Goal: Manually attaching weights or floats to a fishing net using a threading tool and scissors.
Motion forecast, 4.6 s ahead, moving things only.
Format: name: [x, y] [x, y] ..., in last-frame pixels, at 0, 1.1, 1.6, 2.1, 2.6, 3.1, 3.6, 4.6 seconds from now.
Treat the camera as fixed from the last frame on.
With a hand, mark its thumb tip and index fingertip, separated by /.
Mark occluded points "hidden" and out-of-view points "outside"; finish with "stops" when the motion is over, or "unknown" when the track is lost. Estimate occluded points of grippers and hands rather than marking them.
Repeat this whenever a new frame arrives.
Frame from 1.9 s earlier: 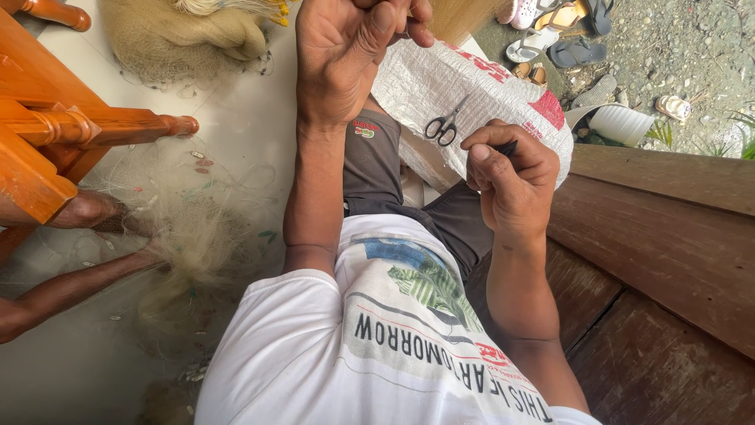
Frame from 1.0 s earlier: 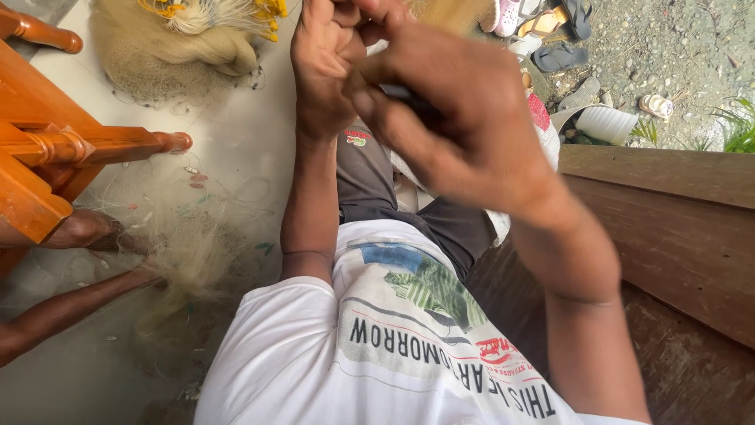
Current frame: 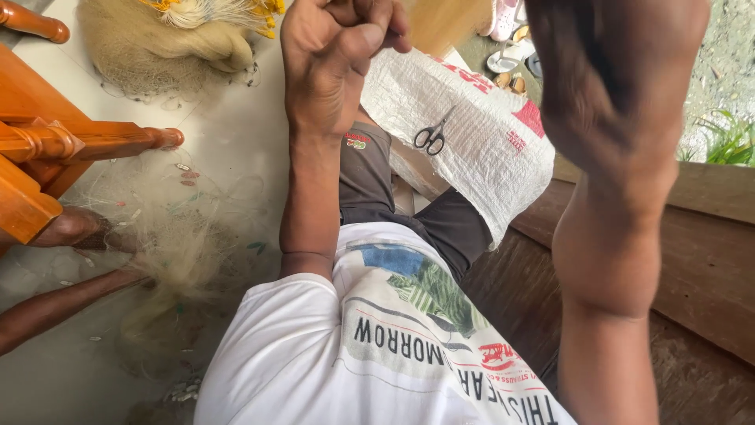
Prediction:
dark netting needle: hidden [426, 41] [485, 46] [633, 190] [519, 292] [418, 290] [414, 283] [437, 57]
golden fishing net with blue cord: [444, 21] [423, 15] [437, 22] [428, 26] [446, 31] [476, 27] [471, 11] [496, 4]
left hand: [375, 39]/[383, 10] [400, 52]/[393, 18] [404, 59]/[397, 31] [383, 55]/[366, 21] [392, 53]/[376, 34] [403, 5]/[396, 75] outside [338, 26]/[366, 49]

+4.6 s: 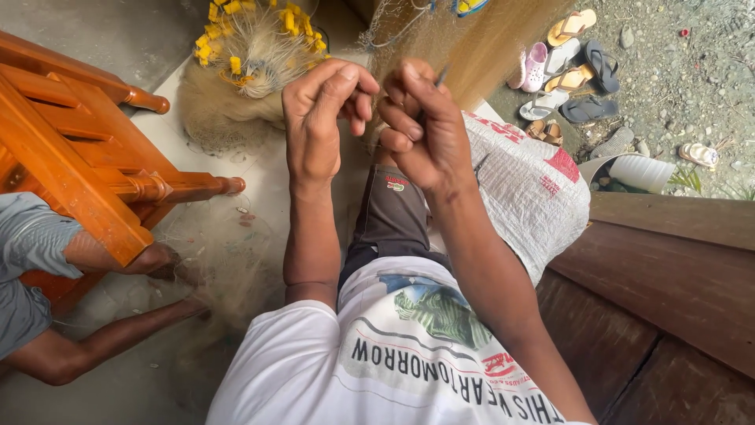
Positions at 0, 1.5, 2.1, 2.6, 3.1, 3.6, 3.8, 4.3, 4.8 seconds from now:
dark netting needle: [432, 90] [450, 126] [447, 141] [428, 137] [424, 142] [465, 106] [458, 113] [449, 119] [448, 120]
golden fishing net with blue cord: [472, 45] [448, 56] [442, 59] [439, 58] [439, 57] [430, 52] [426, 56] [420, 59] [418, 61]
left hand: [350, 70]/[372, 86] [351, 90]/[364, 117] [361, 99]/[372, 122] [361, 97]/[367, 121] [356, 92]/[360, 115] [352, 91]/[359, 115] [342, 85]/[358, 108] [333, 91]/[346, 113] [333, 91]/[344, 113]
right hand: [413, 74]/[409, 74] [413, 112]/[413, 104] [399, 125]/[415, 101] [390, 107]/[396, 104] [433, 100]/[406, 96] [437, 89]/[441, 78] [425, 94]/[433, 81] [409, 104]/[421, 86] [406, 107]/[418, 92]

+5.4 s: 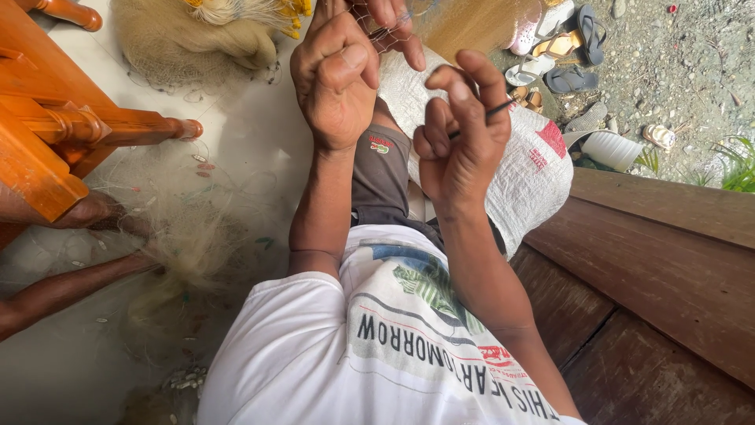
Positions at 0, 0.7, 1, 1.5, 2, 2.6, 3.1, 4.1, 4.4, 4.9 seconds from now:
dark netting needle: [481, 118] [466, 199] [433, 167] [428, 165] [448, 176] [449, 170] [441, 168] [452, 218] [475, 229] [551, 221]
golden fishing net with blue cord: [467, 26] [464, 30] [467, 29] [472, 32] [475, 36] [470, 37] [471, 34] [459, 3] outside outside
left hand: [364, 62]/[364, 88] [373, 56]/[368, 82] [367, 35]/[372, 65] [419, 25]/[382, 33] [416, 40]/[375, 45] [402, 10]/[423, 65] [415, 12]/[420, 13] [392, 35]/[401, 28] [388, 36]/[392, 35] [383, 30]/[386, 27]
right hand: [459, 94]/[471, 58] [476, 175]/[446, 164] [408, 154]/[394, 127] [394, 155]/[384, 143] [419, 159]/[411, 150] [414, 157]/[407, 148] [408, 159]/[405, 152] [422, 201]/[415, 192] [441, 209]/[434, 200] [593, 227]/[572, 154]

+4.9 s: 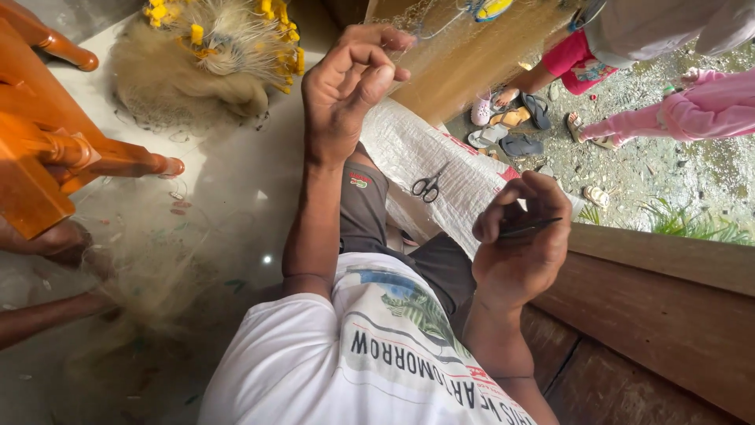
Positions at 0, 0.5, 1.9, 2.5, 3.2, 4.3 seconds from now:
dark netting needle: [524, 229] [488, 121] [437, 117] [433, 112] [432, 80] [402, 77]
golden fishing net with blue cord: [465, 52] [448, 50] [459, 49] [452, 54] [448, 40] [412, 37]
left hand: [389, 77]/[391, 75] [389, 80]/[393, 75] [366, 70]/[372, 71] [376, 73]/[379, 67] [378, 85]/[381, 76] [392, 97]/[396, 75]
right hand: [557, 230]/[535, 176] [477, 131]/[475, 97] [439, 112]/[433, 95] [428, 118]/[431, 97] [438, 83]/[431, 73] [389, 87]/[388, 66]

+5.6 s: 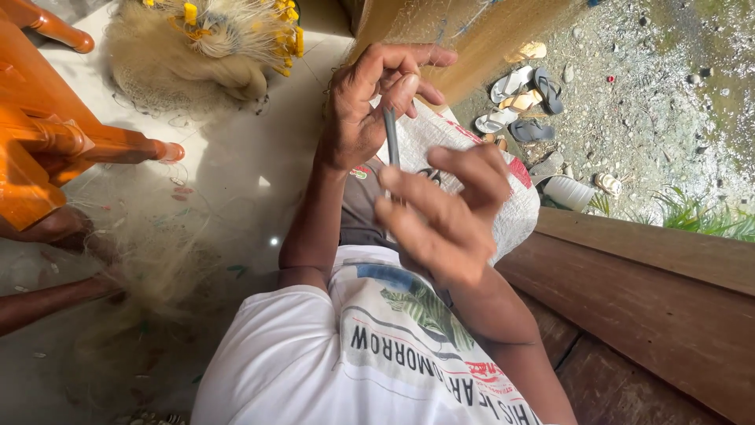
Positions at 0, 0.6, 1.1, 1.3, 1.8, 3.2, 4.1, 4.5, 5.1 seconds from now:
dark netting needle: [393, 151] [430, 172] [433, 179] [514, 197] [425, 132] [488, 141] [460, 236] [525, 203] [567, 164]
golden fishing net with blue cord: [465, 35] [458, 32] [459, 32] [457, 39] [465, 33] [457, 45] [453, 46] [455, 46] [461, 49]
left hand: [412, 84]/[413, 77] [412, 86]/[410, 80] [403, 81]/[401, 75] [396, 78]/[394, 72] [408, 88]/[407, 82] [406, 90]/[403, 87] [403, 91]/[400, 87] [402, 90]/[399, 87] [412, 97]/[402, 92]
right hand: [367, 212]/[373, 206] [454, 142]/[443, 130] [449, 167]/[469, 107] [529, 184]/[576, 132] [436, 114]/[457, 71] [475, 150]/[486, 127] [434, 230]/[426, 220] [508, 201]/[504, 191] [560, 156]/[554, 165]

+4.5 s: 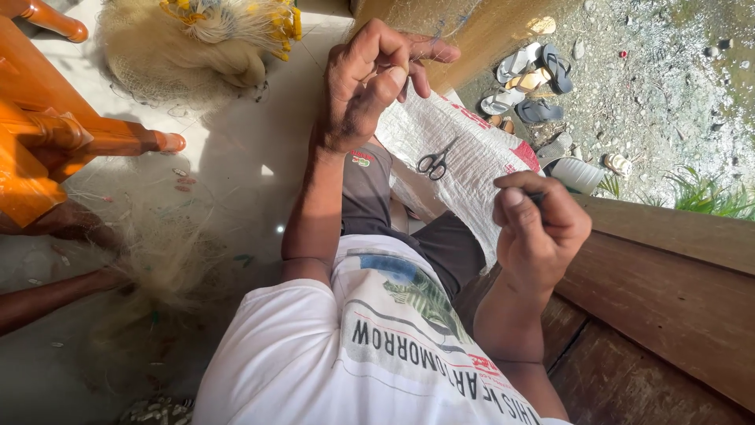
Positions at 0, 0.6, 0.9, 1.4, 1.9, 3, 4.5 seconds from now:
dark netting needle: [531, 196] [575, 154] [592, 131] [555, 189] [451, 236] [494, 191] [458, 259]
golden fishing net with blue cord: [455, 31] [461, 34] [456, 32] [443, 28] [436, 32] [461, 38] [458, 31]
left hand: [398, 80]/[397, 75] [409, 86]/[400, 81] [407, 85]/[400, 80] [407, 89]/[397, 86] [404, 105]/[395, 99] [375, 10]/[428, 65] [423, 86]/[423, 81]
right hand: [513, 194]/[509, 183] [568, 146]/[561, 156] [588, 117]/[585, 128] [550, 184]/[536, 193] [437, 230]/[427, 228] [476, 189]/[471, 184] [428, 261]/[426, 251]

